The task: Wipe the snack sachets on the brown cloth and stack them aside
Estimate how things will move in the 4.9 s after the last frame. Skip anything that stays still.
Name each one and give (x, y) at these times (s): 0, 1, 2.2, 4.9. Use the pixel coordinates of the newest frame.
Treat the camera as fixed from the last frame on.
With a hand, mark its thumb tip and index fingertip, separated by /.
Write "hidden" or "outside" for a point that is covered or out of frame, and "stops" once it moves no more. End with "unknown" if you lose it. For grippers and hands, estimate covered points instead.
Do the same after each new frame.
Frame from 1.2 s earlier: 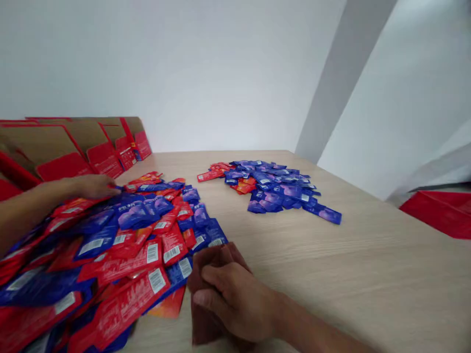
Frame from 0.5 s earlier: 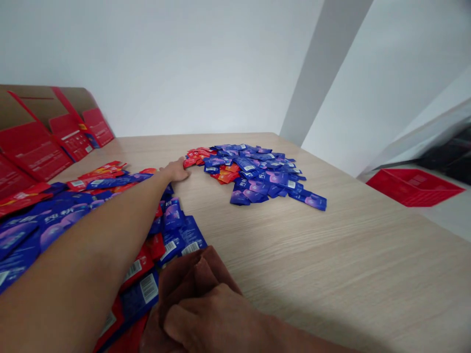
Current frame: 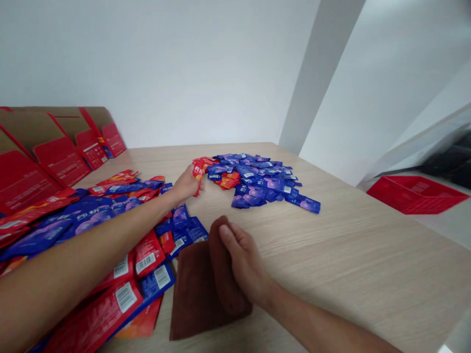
brown cloth: (208, 284) (190, 281) (206, 320) (190, 309)
red snack sachet: (199, 172) (228, 243) (196, 265) hidden
left hand: (203, 173)/(203, 170) (229, 227)/(236, 223) (207, 212)/(217, 211) (262, 200)/(261, 188)
right hand: (221, 225)/(217, 240) (240, 213)/(230, 227) (213, 239)/(202, 249) (194, 271)/(192, 270)

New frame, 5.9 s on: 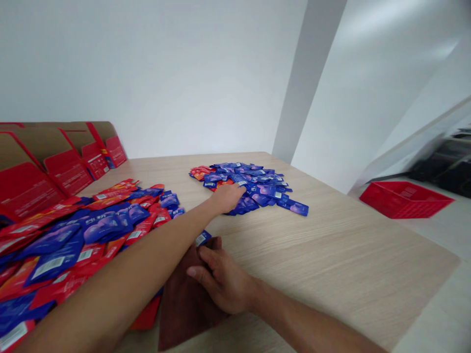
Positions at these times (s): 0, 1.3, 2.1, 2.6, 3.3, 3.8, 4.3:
brown cloth: (188, 302) (183, 281) (177, 283) (193, 311) (181, 281) (172, 281) (172, 284)
blue snack sachet: (238, 204) (221, 257) (216, 246) (198, 228) (217, 237) (211, 221) (212, 219)
left hand: (239, 199)/(241, 195) (218, 249)/(217, 223) (215, 244)/(209, 217) (202, 222)/(182, 210) (220, 244)/(227, 232) (207, 237)/(218, 229) (213, 236)/(214, 211)
right hand: (187, 269)/(202, 275) (220, 224)/(215, 233) (215, 228)/(207, 236) (198, 245)/(195, 250) (227, 224)/(221, 234) (210, 239)/(206, 250) (213, 231)/(203, 237)

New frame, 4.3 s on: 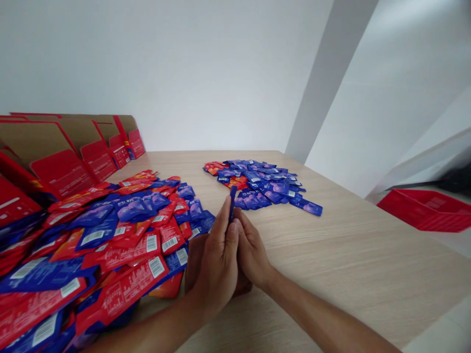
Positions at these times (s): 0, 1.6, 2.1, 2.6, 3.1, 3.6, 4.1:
brown cloth: (197, 260) (209, 286) (214, 273) (232, 272) (204, 255) (233, 270) (224, 274)
blue snack sachet: hidden (259, 201) (237, 192) (239, 220) (241, 223) (228, 230) (218, 212)
left hand: (234, 223)/(234, 201) (265, 208)/(263, 197) (244, 194)/(242, 189) (237, 210)/(244, 201) (239, 227)/(248, 221) (237, 227)/(227, 218) (219, 209)/(229, 221)
right hand: (235, 218)/(223, 224) (196, 276)/(210, 278) (214, 242)/(223, 250) (244, 211)/(234, 215) (252, 202)/(247, 216) (254, 200)/(249, 212) (220, 229)/(221, 241)

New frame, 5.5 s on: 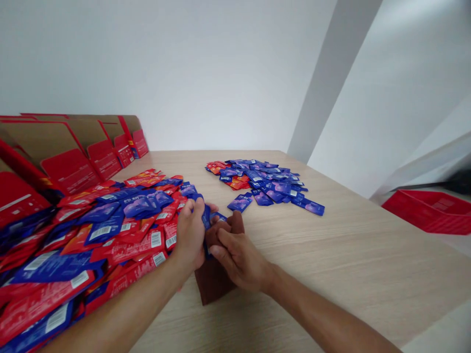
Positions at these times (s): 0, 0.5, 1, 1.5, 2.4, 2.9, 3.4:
brown cloth: (216, 274) (211, 269) (211, 272) (215, 274) (213, 244) (212, 249) (222, 271)
blue snack sachet: (205, 224) (72, 161) hidden hidden hidden hidden hidden
blue snack sachet: (240, 203) (240, 203) (240, 203) (249, 198) (245, 218) (245, 221) (220, 207)
left hand: (208, 192)/(203, 206) (99, 162)/(70, 166) (158, 171)/(147, 171) (250, 207)/(247, 197) (248, 218)/(249, 214) (247, 228)/(249, 219) (221, 199)/(219, 207)
right hand: (211, 247)/(224, 257) (208, 254)/(223, 261) (200, 259)/(215, 265) (202, 261)/(213, 264) (249, 204)/(242, 211) (249, 205)/(244, 218) (221, 224)/(222, 236)

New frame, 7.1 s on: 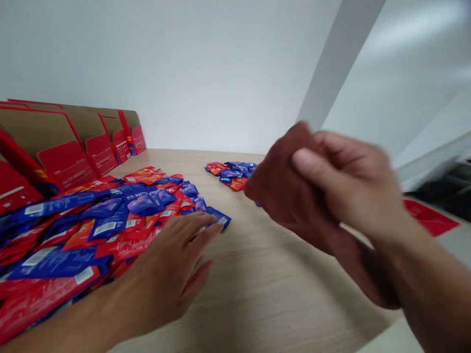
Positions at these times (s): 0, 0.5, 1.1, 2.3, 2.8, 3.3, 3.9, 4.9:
brown cloth: (302, 201) (275, 259) (259, 292) (269, 304) (258, 305) (257, 302) (244, 292) hidden
right hand: (289, 158)/(293, 179) (296, 252)/(293, 243) (317, 279)/(326, 277) (339, 282)/(319, 265) outside/(326, 314) (337, 280)/(328, 283) (277, 232)/(283, 238) (295, 202)/(306, 198)

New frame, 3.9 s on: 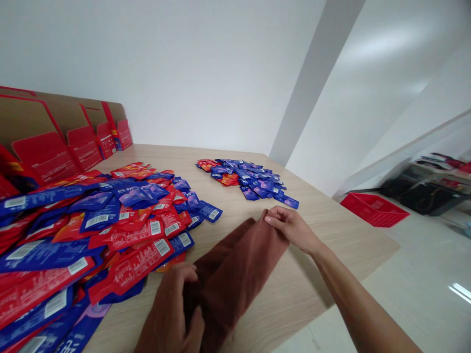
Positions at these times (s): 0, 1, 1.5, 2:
brown cloth: (235, 272) hidden hidden (238, 254)
blue snack sachet: (289, 202) (286, 198) (276, 189) (268, 187)
right hand: (264, 220)/(269, 225) (280, 195)/(289, 192) (274, 180)/(280, 180) (256, 206)/(263, 205)

